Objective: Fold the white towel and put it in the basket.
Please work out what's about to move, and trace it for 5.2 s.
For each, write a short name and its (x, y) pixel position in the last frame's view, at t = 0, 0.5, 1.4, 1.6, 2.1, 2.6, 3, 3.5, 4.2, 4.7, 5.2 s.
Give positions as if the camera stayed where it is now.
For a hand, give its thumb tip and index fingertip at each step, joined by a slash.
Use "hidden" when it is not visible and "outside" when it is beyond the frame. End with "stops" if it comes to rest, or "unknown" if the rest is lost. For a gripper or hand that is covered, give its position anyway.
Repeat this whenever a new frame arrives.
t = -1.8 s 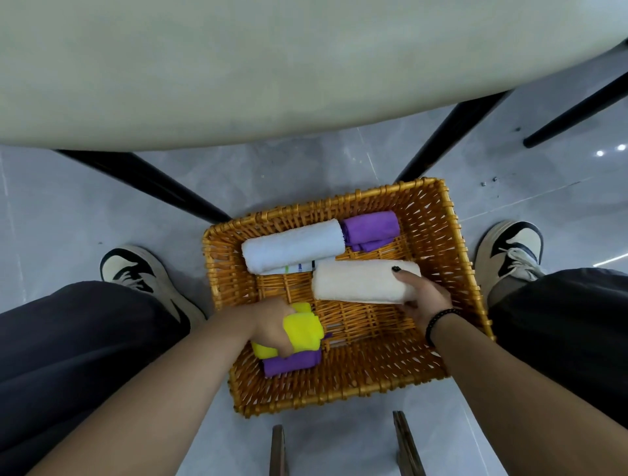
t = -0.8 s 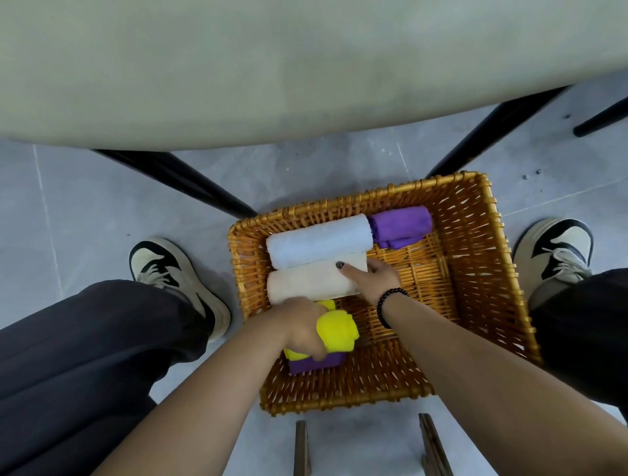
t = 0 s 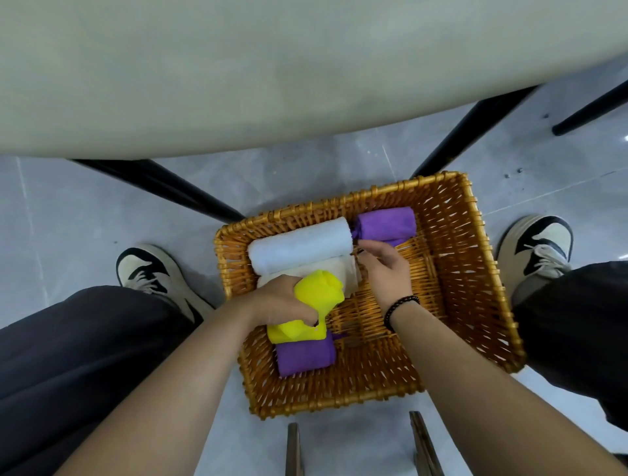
rolled yellow towel: (314, 293) (339, 282) (385, 257) (386, 272) (363, 261) (333, 243) (375, 246) (380, 223) (377, 229) stops
rolled yellow towel: (297, 331) (297, 331) (297, 331) (297, 331) (297, 331) (297, 331) (297, 331) (297, 331) (297, 331) (312, 328) (309, 356)
rolled purple towel: (386, 225) (386, 225) (386, 225) (386, 225) (386, 225) (385, 224) (425, 266) (418, 252) (397, 251) (414, 298) (371, 321)
left hand: (320, 324)/(318, 303) (346, 296)/(327, 272) (329, 290)/(320, 265) (320, 285)/(317, 277) (367, 266)/(353, 253) (335, 257)/(328, 240) (368, 251)/(355, 233) (376, 235)/(363, 245) (328, 286)/(325, 287) (304, 339)/(301, 307) (306, 368)/(303, 341)
right hand: (360, 254)/(356, 245) (349, 275)/(345, 260) (398, 262)/(401, 241) (404, 275)/(395, 251) (382, 252)/(376, 240) (377, 211)/(397, 230) (410, 261)/(438, 262) (400, 252)/(412, 240) (384, 254)/(389, 239) (409, 288)/(403, 285) (370, 302)/(372, 309)

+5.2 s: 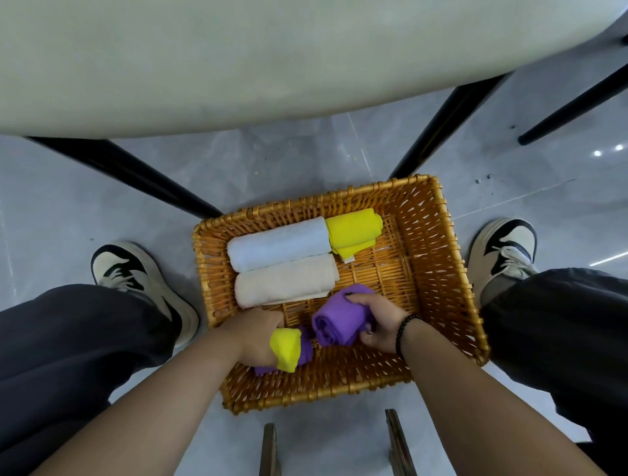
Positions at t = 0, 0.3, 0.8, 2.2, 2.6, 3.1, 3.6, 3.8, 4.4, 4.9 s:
rolled yellow towel: (283, 348) (277, 359) (264, 384) (331, 258) (373, 259) (360, 257) stops
rolled purple towel: (343, 314) (318, 316) (278, 319) stops
left hand: (282, 363)/(280, 337) (276, 376)/(276, 345) (263, 404)/(268, 367) (339, 256)/(318, 252) (348, 260)/(330, 256) (312, 279)/(315, 253) (312, 276)/(306, 253) (301, 274)/(295, 255) (306, 237)/(300, 258) outside
right hand: (346, 299)/(348, 305) (320, 307)/(321, 315) (274, 309)/(287, 327) (348, 249)/(337, 249) (382, 262)/(380, 262) (369, 255)/(371, 257) (374, 253)/(382, 258) (383, 252)/(388, 260) (366, 245)/(366, 251) (348, 94)/(347, 138)

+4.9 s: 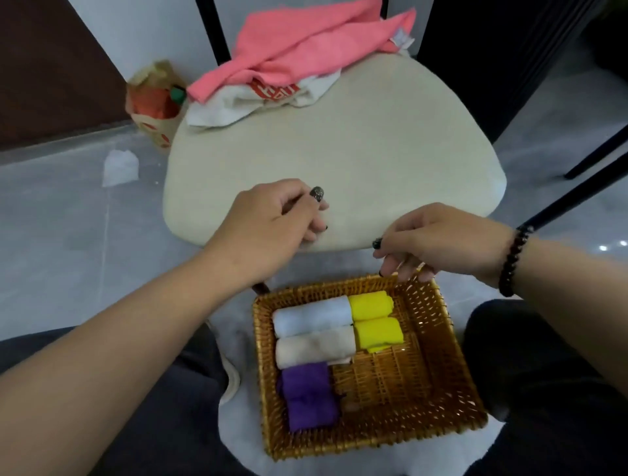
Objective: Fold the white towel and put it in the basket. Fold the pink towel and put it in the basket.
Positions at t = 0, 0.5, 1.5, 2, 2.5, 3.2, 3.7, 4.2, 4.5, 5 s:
pink towel: (304, 44) (304, 44) (363, 88) (400, 149) (390, 134) (376, 161) (391, 170) (387, 146) (345, 167) (346, 166)
white towel with red print: (265, 96) (265, 96) (265, 96) (333, 76) (315, 56) (317, 23) stops
left hand: (313, 193)/(329, 210) (258, 132)/(245, 100) (342, 161)/(344, 151) (297, 143)/(310, 117) (285, 107)/(302, 72) (325, 137)/(339, 98) (344, 148)/(342, 149) (293, 104)/(303, 115) (303, 63)/(318, 73) (296, 95)/(320, 90)
right hand: (374, 245)/(374, 259) (356, 151)/(351, 149) (375, 140)/(359, 111) (399, 149)/(409, 168) (394, 104)/(403, 140) (349, 128)/(349, 114) (370, 117)/(376, 107) (436, 77)/(456, 39) (426, 122)/(387, 130) (382, 111)/(420, 147)

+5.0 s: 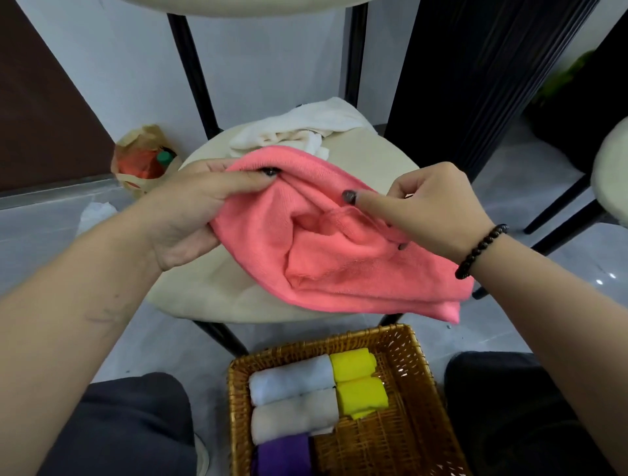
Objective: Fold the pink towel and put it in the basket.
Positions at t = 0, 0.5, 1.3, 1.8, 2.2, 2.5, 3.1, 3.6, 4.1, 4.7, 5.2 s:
pink towel: (324, 240) (300, 240) (314, 270) (308, 248) (319, 227) (321, 229) (307, 235) (310, 252) (341, 245) (341, 227) (342, 240)
left hand: (277, 184)/(299, 179) (267, 147)/(276, 165) (238, 186)/(229, 194) (223, 132)/(227, 134) (226, 84)/(226, 91) (226, 102)/(225, 106) (243, 164)/(250, 162) (277, 217)/(282, 224) (259, 208)/(258, 219) (273, 202)/(272, 210) (294, 227)/(290, 220)
right hand: (355, 194)/(391, 224) (418, 218)/(405, 213) (435, 184)/(428, 190) (424, 165)/(420, 169) (433, 123)/(430, 131) (434, 118)/(429, 123) (412, 189)/(405, 186) (336, 267)/(339, 248) (433, 230)/(441, 210) (401, 198)/(391, 201) (319, 219)/(302, 191)

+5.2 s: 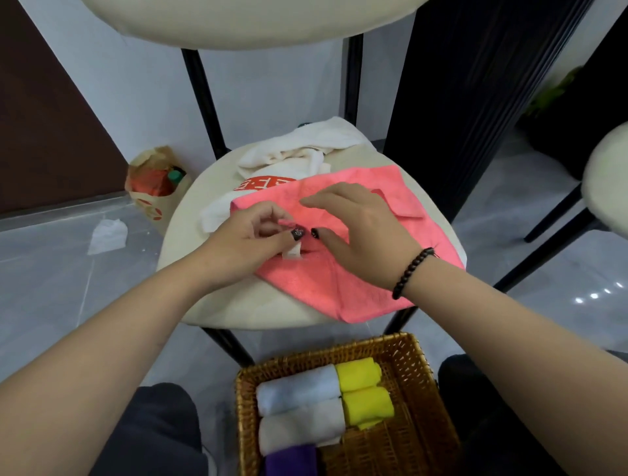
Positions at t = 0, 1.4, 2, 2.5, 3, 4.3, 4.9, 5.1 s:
pink towel: (343, 250) (358, 245) (345, 281) (313, 343) (284, 276) (375, 267) (369, 278) (367, 282)
left hand: (299, 239)/(295, 233) (280, 252)/(270, 229) (281, 274)/(293, 263) (232, 286)/(250, 284) (210, 229)/(221, 223) (307, 222)/(307, 208) (317, 339)/(318, 345) (318, 326)/(296, 345)
right hand: (322, 231)/(306, 206) (304, 244)/(275, 231) (330, 235)/(303, 204) (295, 285)/(288, 266) (351, 236)/(354, 229) (403, 208)/(399, 182) (326, 272)/(309, 239) (325, 258)/(319, 222)

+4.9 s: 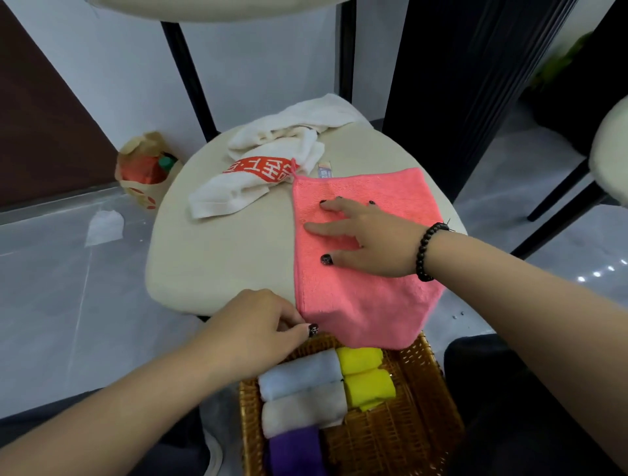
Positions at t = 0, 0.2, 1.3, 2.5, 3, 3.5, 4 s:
pink towel: (365, 260) (363, 264) (357, 259) (331, 235) stops
left hand: (313, 325)/(314, 330) (312, 311)/(292, 331) (273, 273)/(260, 280) (321, 241)/(302, 199) (304, 233)/(288, 190) (315, 275)/(299, 234) (279, 320)/(276, 241)
right hand: (320, 256)/(302, 222) (319, 241)/(313, 204) (332, 215)/(349, 191) (350, 203)/(393, 187) (346, 211)/(350, 176) (326, 227)/(319, 198) (390, 219)/(403, 185)

